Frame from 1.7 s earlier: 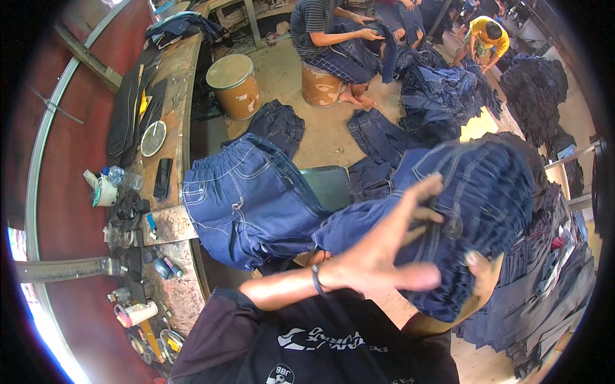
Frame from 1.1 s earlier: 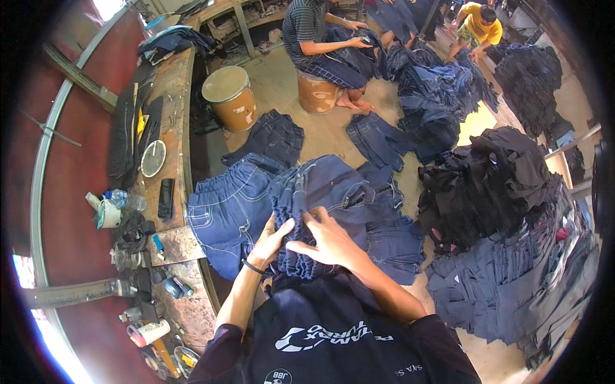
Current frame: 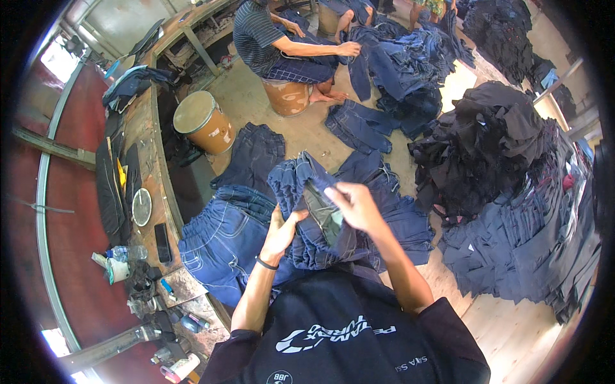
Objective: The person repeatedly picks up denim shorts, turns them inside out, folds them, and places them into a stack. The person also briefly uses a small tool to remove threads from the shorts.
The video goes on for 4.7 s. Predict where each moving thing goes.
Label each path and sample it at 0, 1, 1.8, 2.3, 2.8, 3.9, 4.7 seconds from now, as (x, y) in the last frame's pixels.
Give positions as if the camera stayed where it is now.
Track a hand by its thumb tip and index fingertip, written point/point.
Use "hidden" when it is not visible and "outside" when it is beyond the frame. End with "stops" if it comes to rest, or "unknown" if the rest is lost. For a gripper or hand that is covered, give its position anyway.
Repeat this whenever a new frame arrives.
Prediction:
bundle of blue denim shorts: (312, 211) (314, 197) (306, 206) (236, 228) (114, 189) (320, 169) (324, 159)
blue denim shorts: hidden hidden (439, 166) (377, 184) (494, 154) hidden hidden
left hand: (304, 213)/(297, 197) (300, 212)/(283, 196) (271, 217)/(265, 206) (155, 239)/(159, 230) (75, 201)/(82, 193) (317, 172)/(305, 158) (345, 185)/(326, 159)
right hand: (327, 192)/(331, 196) (350, 200)/(350, 188) (457, 160)/(456, 155) (402, 174)/(402, 172) (507, 153)/(509, 148) (348, 171)/(348, 157) (382, 157)/(376, 153)

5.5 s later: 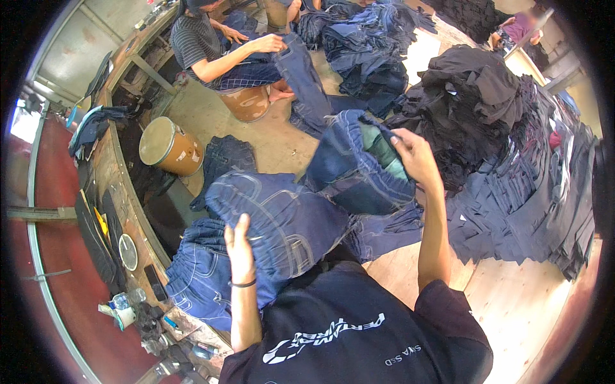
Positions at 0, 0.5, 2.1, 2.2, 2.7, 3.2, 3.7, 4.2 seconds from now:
bundle of blue denim shorts: (274, 221) (227, 223) (273, 225) (269, 228) (245, 212) (257, 177) (281, 195) (284, 209)
blue denim shorts: (360, 165) (336, 177) (329, 176) (329, 176) hidden hidden hidden hidden
blue denim shorts: hidden hidden (379, 161) (379, 161) (337, 171) hidden hidden hidden
blue denim shorts: hidden hidden hidden hidden hidden (303, 182) (309, 166) (354, 156)
left hand: (243, 216)/(239, 212) (191, 230)/(186, 222) (247, 221)/(235, 211) (239, 224)/(226, 216) (215, 207)/(208, 205) (277, 196)/(265, 176) (314, 204)/(287, 187) (267, 207)/(254, 188)
right hand: (393, 140)/(391, 134) (324, 184)/(327, 172) (381, 132)/(379, 128) (383, 130)/(381, 126) (311, 174)/(315, 167) (318, 168)/(306, 157) (328, 176)/(316, 169) (386, 137)/(379, 128)

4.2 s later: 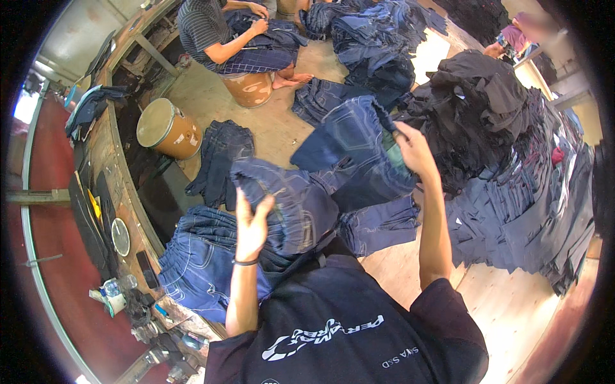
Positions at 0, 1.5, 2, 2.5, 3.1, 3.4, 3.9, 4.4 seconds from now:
bundle of blue denim shorts: (286, 204) (317, 163) (337, 164) (298, 189) hidden hidden hidden hidden
blue denim shorts: hidden (211, 254) (211, 254) (208, 267) (378, 143) (359, 180) (363, 149) (328, 167)
blue denim shorts: hidden hidden hidden hidden (221, 267) (221, 267) (221, 267) (223, 251)
left hand: (268, 199)/(254, 179) (323, 193)/(303, 167) (184, 262)/(171, 257) (198, 266)/(190, 275) (361, 197)/(337, 161) (345, 197)/(334, 172) (246, 229)/(224, 213) (208, 272)/(191, 272)
right hand: (394, 135)/(388, 126) (358, 153)/(350, 137) (345, 156)/(346, 145) (268, 239)/(267, 234) (404, 176)/(411, 140) (388, 178)/(379, 156) (397, 139)/(390, 124) (313, 182)/(320, 170)

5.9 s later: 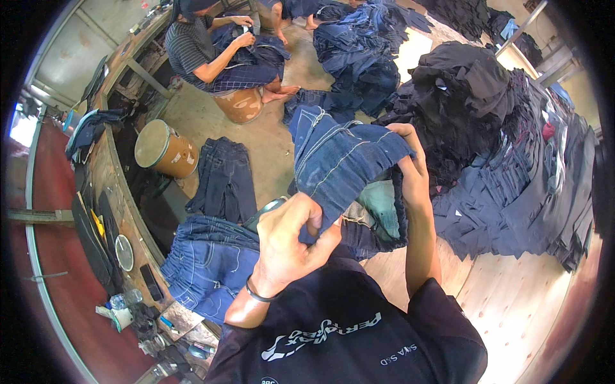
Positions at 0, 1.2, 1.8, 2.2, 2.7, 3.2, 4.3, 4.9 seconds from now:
blue denim shorts: (348, 173) (411, 187) (363, 230) stops
blue denim shorts: (211, 264) (211, 264) (235, 262) (352, 125) (357, 195) (368, 191) (321, 180) (321, 180)
blue denim shorts: hidden hidden hidden (239, 269) (239, 269) (239, 269) (239, 269) (181, 284)
left hand: (335, 218)/(313, 226) (199, 261)/(180, 252) (200, 257)/(195, 254) (319, 161)/(345, 143) (339, 196)/(332, 179) (266, 226)/(251, 210) (213, 279)/(195, 272) (258, 267)/(263, 257)
right hand: (393, 160)/(384, 133) (445, 173)/(443, 160) (334, 225)/(339, 216) (334, 217)/(370, 149) (380, 174)/(376, 160) (412, 182)/(409, 172) (311, 184)/(318, 169) (261, 273)/(244, 248)

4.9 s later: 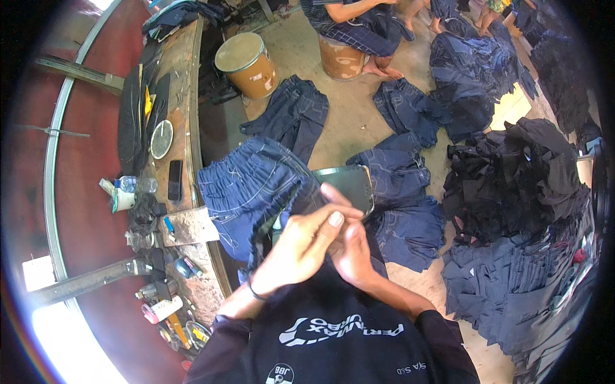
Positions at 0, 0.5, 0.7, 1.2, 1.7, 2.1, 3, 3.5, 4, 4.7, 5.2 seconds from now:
blue denim shorts: (293, 216) (305, 232) (378, 207) (501, 229) (448, 203) (464, 203) hidden hidden hidden hidden hidden
bundle of blue denim shorts: hidden hidden hidden (282, 201) (282, 201) (282, 201) (282, 201) (262, 199) (413, 230) (396, 202) (369, 197)
blue denim shorts: hidden hidden hidden hidden hidden hidden hidden hidden hidden (437, 235) (453, 222)
left hand: (333, 226)/(339, 217) (291, 221)/(287, 225) (368, 201)/(347, 216) (446, 253)/(433, 248) (430, 239)/(428, 222) (278, 163)/(263, 144) (241, 200)/(218, 160) (252, 206)/(242, 187) (392, 267)/(403, 249) (398, 240)/(398, 232) (332, 184)/(317, 175)
right hand: (333, 233)/(317, 197) (282, 250)/(290, 219) (368, 232)/(385, 197) (503, 221)/(499, 205) (475, 210)/(468, 198) (486, 204)/(483, 195) (377, 226)/(381, 217) (318, 245)/(320, 233) (409, 283)/(443, 259) (441, 241)/(437, 224) (479, 210)/(480, 206)

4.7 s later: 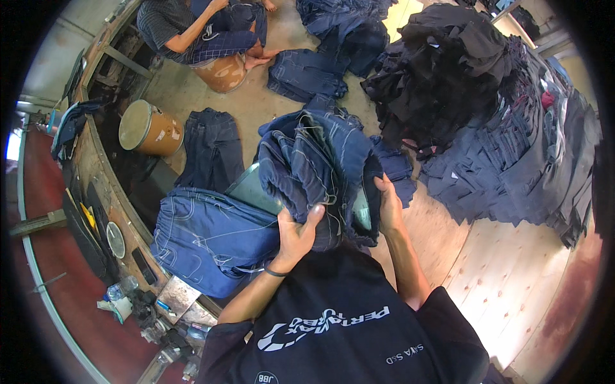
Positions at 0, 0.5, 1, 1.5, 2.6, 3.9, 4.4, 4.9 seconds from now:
bundle of blue denim shorts: (303, 173) (275, 184) (251, 193) (255, 189) (287, 177) (340, 162) (290, 181) (287, 168)
blue denim shorts: (357, 178) (385, 151) (407, 154) (392, 176) (379, 168) (379, 168) (379, 168) hidden
left hand: (322, 207)/(319, 199) (238, 195)/(228, 193) (206, 206)/(201, 208) (210, 196)/(203, 198) (275, 190)/(287, 183) (306, 180)/(321, 170) (290, 175)/(283, 160) (288, 186)/(263, 174)
right hand: (375, 178)/(366, 164) (403, 123)/(404, 118) (444, 143)/(444, 136) (399, 188)/(404, 179) (297, 199)/(311, 167) (342, 172)/(332, 167) (325, 212)/(326, 195) (345, 145)/(336, 137)

